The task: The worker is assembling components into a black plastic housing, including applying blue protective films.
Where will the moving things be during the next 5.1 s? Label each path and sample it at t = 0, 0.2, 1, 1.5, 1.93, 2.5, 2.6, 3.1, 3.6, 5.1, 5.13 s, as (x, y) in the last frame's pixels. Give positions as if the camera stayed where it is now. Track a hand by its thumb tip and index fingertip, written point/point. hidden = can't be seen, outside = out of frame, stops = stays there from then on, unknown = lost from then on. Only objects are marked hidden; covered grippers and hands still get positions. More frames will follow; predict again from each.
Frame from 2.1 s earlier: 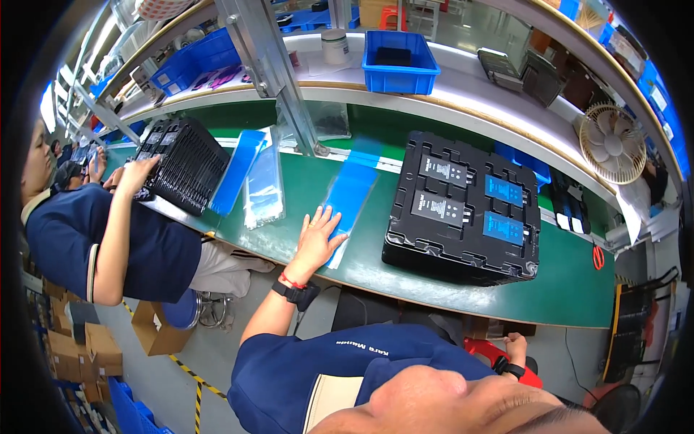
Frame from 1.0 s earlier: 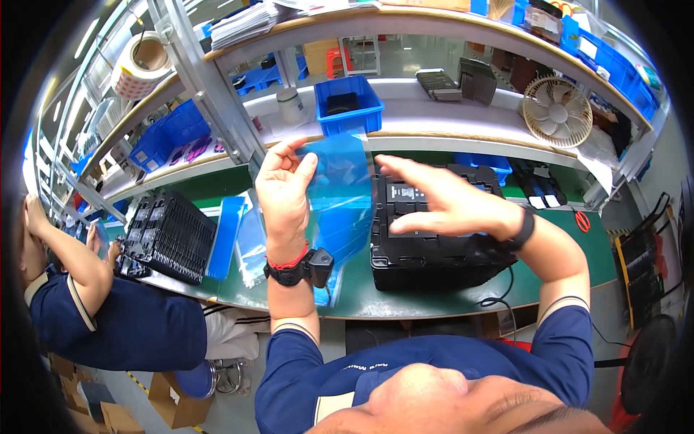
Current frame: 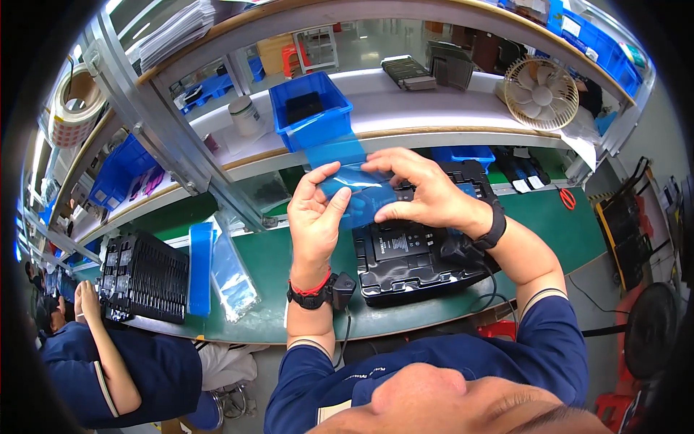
clear backing sheet with blue films: (349, 182) (347, 176) (337, 192) (288, 189) (288, 189) (289, 190) (289, 190) (291, 191) (291, 185) (330, 198) (328, 203)
blue protective film: hidden (358, 191) (365, 188) (391, 189) (390, 198) (391, 201) (391, 201) (391, 202) (391, 203) hidden hidden
left hand: (348, 192)/(332, 160) (358, 198)/(341, 164) (315, 199)/(338, 190) (271, 190)/(259, 178) (273, 191)/(258, 172) (275, 190)/(260, 171) (275, 190)/(260, 171) (277, 190)/(262, 172) (278, 190)/(262, 171) (321, 213)/(318, 195) (304, 210)/(309, 191)
right hand: (381, 207)/(373, 174) (385, 194)/(382, 179) (404, 189)/(410, 181) (414, 179)/(421, 182) (409, 186)/(416, 187) (411, 190)/(417, 191) (411, 190)/(417, 191) (410, 191)/(416, 193) (409, 196)/(415, 197) (418, 197)/(420, 189) (424, 195)/(427, 188)

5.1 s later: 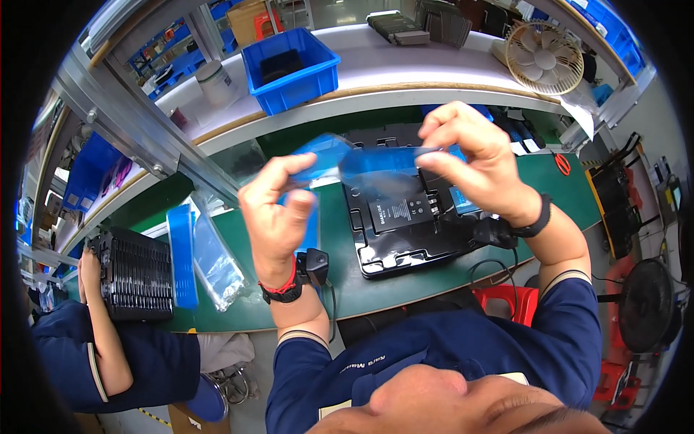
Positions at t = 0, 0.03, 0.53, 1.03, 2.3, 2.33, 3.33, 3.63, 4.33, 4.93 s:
clear backing sheet with blue films: (318, 165) (315, 171) (278, 155) (282, 153) (278, 148) (279, 147) (281, 149) (276, 153) (284, 150) (286, 150)
black plastic battery tray: (423, 200) (423, 200) (423, 200) (423, 200) (423, 200) (423, 200) (444, 181) (510, 187) (535, 203) (541, 186)
blue protective film: hidden hidden (386, 168) (386, 168) (386, 168) (386, 168) (389, 163) (480, 147) (524, 184) hidden
blue protective film: (382, 162) (392, 158) (403, 211) (402, 212) (397, 217) (397, 215) (393, 213) (470, 192) (538, 221) hidden
left hand: (310, 185)/(304, 162) (290, 184)/(293, 159) (255, 165)/(246, 149) (262, 165)/(255, 148) (261, 166)/(255, 150) (260, 165)/(254, 150) (260, 164)/(255, 148) (246, 165)/(240, 149) (269, 160)/(244, 128) (275, 163)/(249, 132)
right hand: (425, 162)/(427, 152) (433, 159)/(435, 150) (418, 200)/(428, 204) (419, 202)/(428, 206) (422, 211)/(422, 174) (425, 209)/(422, 161) (518, 177)/(506, 163) (578, 214)/(573, 191) (547, 242)/(552, 241) (523, 169)/(525, 153)

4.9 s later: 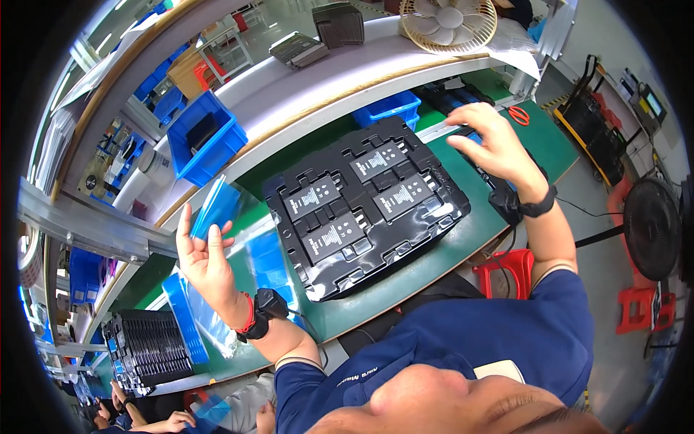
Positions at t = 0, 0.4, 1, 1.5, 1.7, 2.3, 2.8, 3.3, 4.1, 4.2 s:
clear backing sheet with blue films: (220, 212) (216, 214) (255, 215) (232, 224) (203, 234) (188, 227) (195, 226) (188, 218) (269, 230) (269, 236)
blue protective film: hidden hidden hidden (282, 182) (306, 178) (319, 191) (319, 192) (316, 195) hidden hidden
left hand: (214, 226)/(187, 207) (210, 229)/(182, 209) (252, 227)/(243, 211) (194, 246)/(208, 224) (187, 246)/(180, 238) (186, 247)/(171, 236) (190, 246)/(174, 234) (195, 244)/(179, 230) (268, 231)/(265, 227) (270, 236)/(263, 228)
right hand: (455, 142)/(453, 125) (393, 159)/(388, 144) (287, 200)/(262, 176) (306, 159)/(308, 156) (314, 159)/(323, 159) (324, 174)/(331, 172) (325, 176)/(332, 174) (320, 181)/(323, 172) (301, 208)/(293, 195) (308, 208)/(303, 196)

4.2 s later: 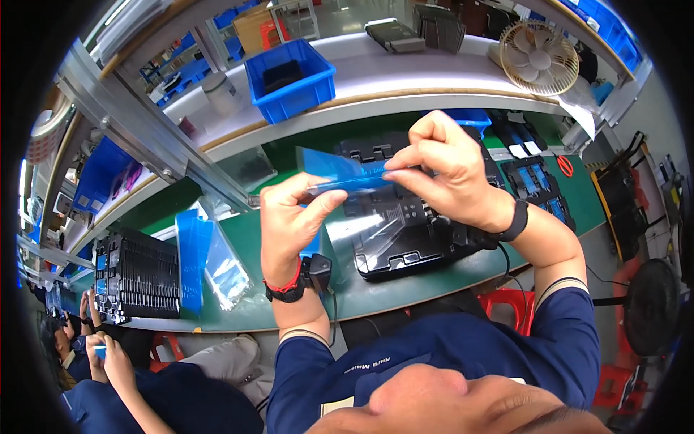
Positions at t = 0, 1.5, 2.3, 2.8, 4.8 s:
clear backing sheet with blue films: (342, 193) (246, 156) (327, 188) (363, 194) (294, 162)
blue protective film: (358, 180) (398, 215) stops
blue protective film: hidden hidden hidden (386, 172) (446, 164)
left hand: (339, 194)/(331, 185) (233, 184)/(224, 166) (311, 184)/(306, 168) (342, 211)/(338, 184) (276, 177)/(266, 156)
right hand: (396, 177)/(398, 164) (411, 202)/(425, 205) (394, 191)/(386, 132) (436, 161)/(440, 155) (459, 152)/(466, 153)

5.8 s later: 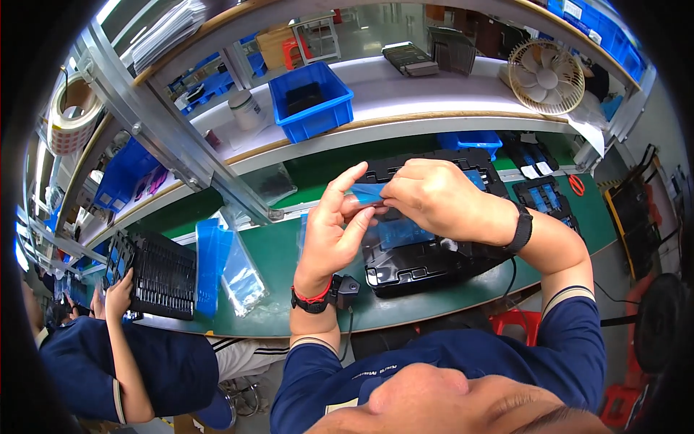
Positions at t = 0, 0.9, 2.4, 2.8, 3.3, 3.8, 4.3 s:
clear backing sheet with blue films: (367, 208) (376, 229) (347, 240) stops
blue protective film: (369, 193) (372, 198) (472, 224) (472, 224) (471, 226) (466, 224) (477, 216)
left hand: (371, 210)/(359, 164) (369, 203)/(388, 205) (331, 206)/(330, 182) stops
right hand: (394, 206)/(403, 199) (411, 227)/(404, 207) (485, 210)/(491, 212) (486, 211)/(491, 212) (483, 214)/(490, 215) (485, 216)/(490, 214) (492, 204)/(497, 206)

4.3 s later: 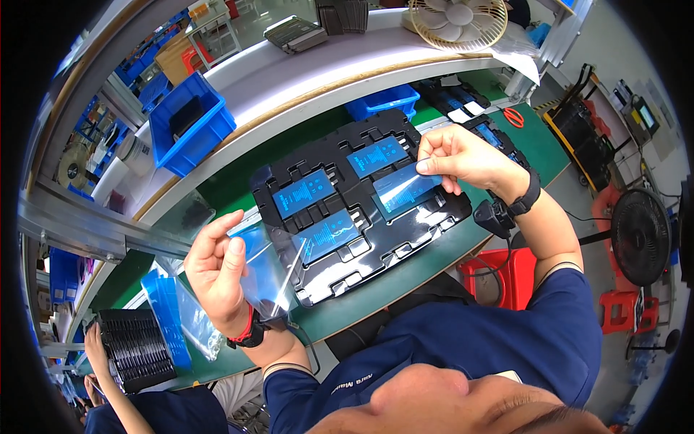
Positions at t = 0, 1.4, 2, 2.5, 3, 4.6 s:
black plastic battery tray: (356, 201) (356, 201) (356, 201) (356, 201) (358, 193) (492, 162)
blue protective film: (304, 193) (304, 193) (304, 193) (304, 193) (301, 190) (476, 143)
blue protective film: (326, 235) (326, 235) (326, 235) (326, 235) (322, 235) (499, 179)
blue protective film: (377, 156) (377, 156) (377, 156) (377, 156) (379, 146) (492, 136)
blue protective film: (407, 187) (406, 194) (403, 197) (403, 194) (401, 188) (515, 171)
left hand: (236, 239)/(232, 212) (234, 237)/(230, 211) (239, 238)/(233, 212) (230, 236)/(225, 211) (227, 236)/(225, 210) (228, 224)/(227, 204)
right hand: (419, 171)/(426, 171) (416, 177)/(422, 178) (413, 184)/(420, 182) (437, 154)/(442, 143) (437, 145)/(432, 138) (515, 198)/(526, 202)

